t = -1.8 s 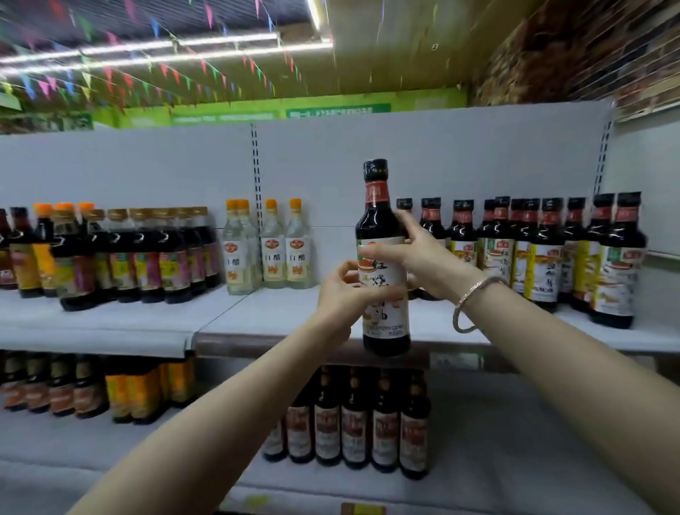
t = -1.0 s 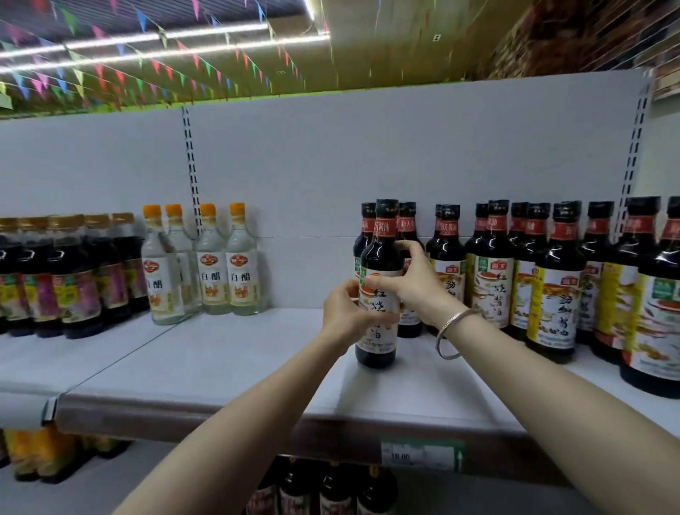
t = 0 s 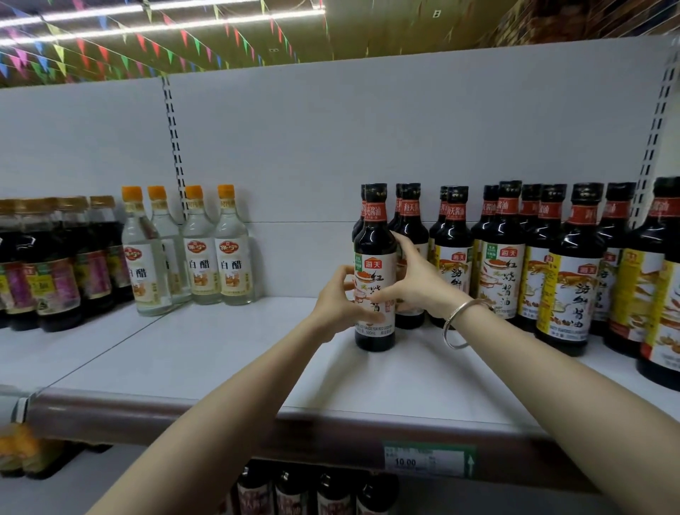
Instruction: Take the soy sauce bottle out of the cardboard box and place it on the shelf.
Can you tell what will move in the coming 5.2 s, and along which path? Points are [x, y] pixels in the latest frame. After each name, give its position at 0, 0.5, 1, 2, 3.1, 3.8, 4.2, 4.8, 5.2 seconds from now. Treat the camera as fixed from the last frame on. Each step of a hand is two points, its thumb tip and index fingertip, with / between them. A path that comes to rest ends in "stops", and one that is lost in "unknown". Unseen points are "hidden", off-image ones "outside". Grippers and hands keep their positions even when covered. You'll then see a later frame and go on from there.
left hand: [382, 320]/[366, 277] [379, 317]/[362, 275] [345, 287]/[331, 276] outside outside outside outside outside outside
right hand: [369, 298]/[387, 230] [366, 295]/[382, 245] [351, 269]/[359, 253] outside outside outside outside outside outside

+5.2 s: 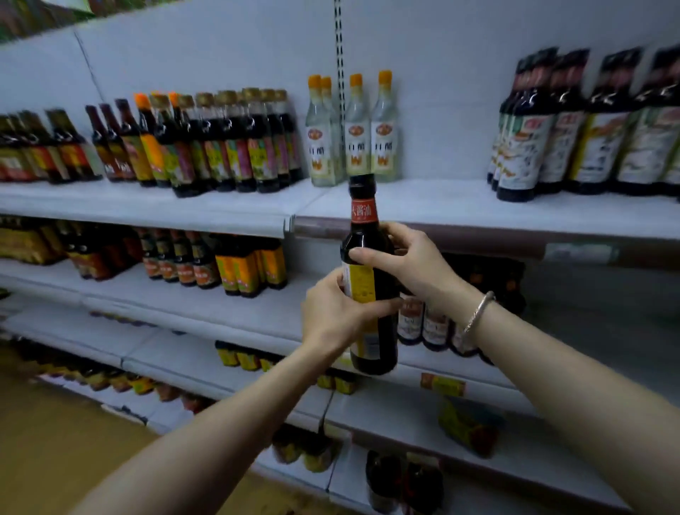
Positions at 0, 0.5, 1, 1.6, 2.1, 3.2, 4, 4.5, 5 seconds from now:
dark soy sauce bottle with white label: [369, 278] [425, 160] [506, 90] [550, 96] [599, 65] [594, 115] [603, 119] [599, 117] [592, 116]
left hand: [403, 300]/[374, 287] [447, 202]/[404, 181] [498, 200]/[438, 145] [551, 189]/[497, 154] [565, 144]/[535, 118] [578, 164]/[552, 141] [586, 174]/[562, 148] [548, 183]/[538, 155] [546, 192]/[537, 151]
right hand: [348, 251]/[357, 238] [365, 168]/[394, 126] [454, 107]/[471, 65] [477, 108]/[508, 73] [545, 73]/[577, 30] [551, 140]/[581, 99] [559, 154]/[592, 126] [563, 147]/[586, 131] [558, 144]/[585, 131]

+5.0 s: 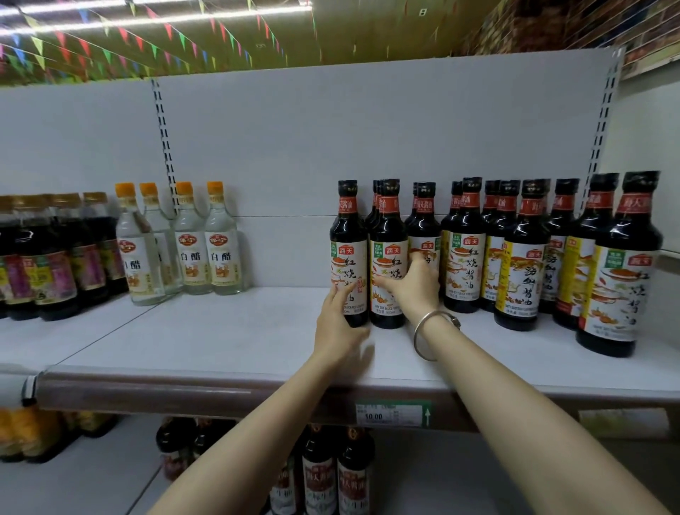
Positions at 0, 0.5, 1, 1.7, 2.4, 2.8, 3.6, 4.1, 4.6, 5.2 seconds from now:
dark soy sauce bottle with yellow and white label: hidden hidden hidden outside outside outside outside outside outside [302, 289]
left hand: [366, 329]/[355, 282] [372, 323]/[355, 282] [234, 346]/[235, 347] outside outside outside outside outside outside [289, 368]/[271, 288]
right hand: [373, 276]/[397, 261] [369, 276]/[406, 253] [252, 328]/[252, 331] outside outside outside outside outside outside [212, 317]/[278, 239]

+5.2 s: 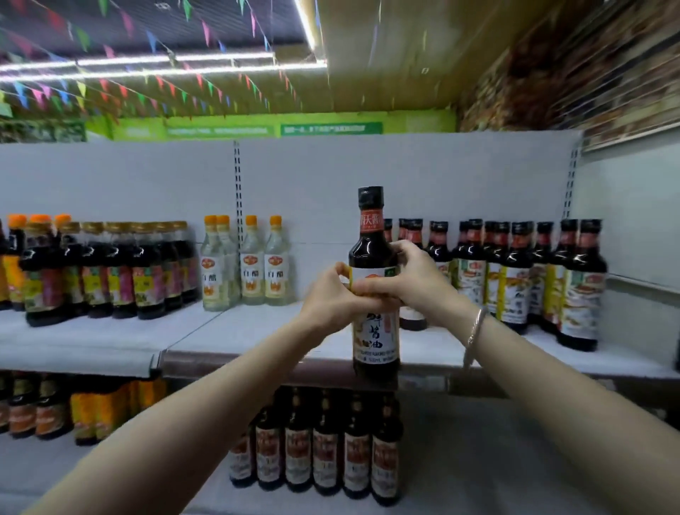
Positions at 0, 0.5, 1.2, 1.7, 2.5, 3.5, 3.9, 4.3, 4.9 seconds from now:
dark soy sauce bottle with yellow and white label: [374, 285] [450, 269] [454, 285] [451, 283] [442, 277] stops
left hand: [393, 311]/[362, 280] [467, 283]/[447, 266] [473, 294]/[454, 280] [457, 311]/[442, 290] [432, 300]/[429, 271] [389, 311]/[388, 302] outside outside outside
right hand: [349, 287]/[370, 251] [439, 264]/[449, 243] [448, 277]/[459, 259] [447, 299]/[458, 277] [441, 292]/[451, 274] [386, 297]/[384, 296] outside outside outside

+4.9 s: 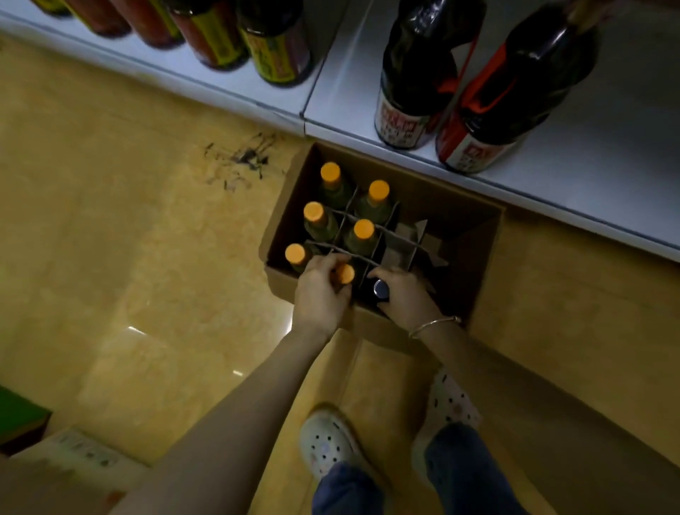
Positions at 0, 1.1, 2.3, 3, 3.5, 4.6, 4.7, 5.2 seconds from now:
dark soy sauce bottle with white label: [379, 291] [457, 226] hidden hidden hidden hidden hidden hidden
left hand: [348, 287]/[348, 257] [442, 295]/[419, 215] unknown
right hand: [383, 301]/[369, 276] [479, 201]/[503, 186] unknown

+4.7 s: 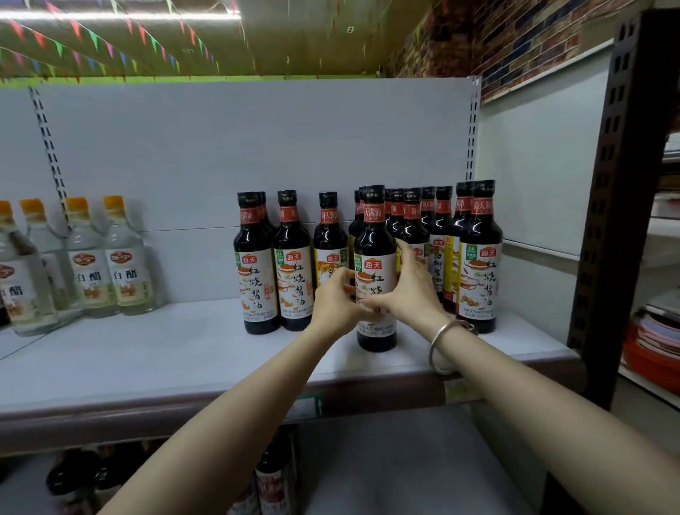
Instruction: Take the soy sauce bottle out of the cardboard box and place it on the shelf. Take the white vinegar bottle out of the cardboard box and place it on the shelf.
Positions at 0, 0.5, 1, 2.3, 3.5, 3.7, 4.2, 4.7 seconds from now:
dark soy sauce bottle with white label: [375, 271] [375, 263] [373, 257] [349, 262] hidden hidden hidden hidden
left hand: [383, 319]/[363, 283] [378, 303]/[363, 275] [376, 299]/[367, 263] [204, 361]/[205, 369] outside outside outside outside
right hand: [361, 299]/[394, 235] [369, 289]/[391, 241] [369, 279]/[387, 239] [205, 350]/[206, 358] outside outside outside outside

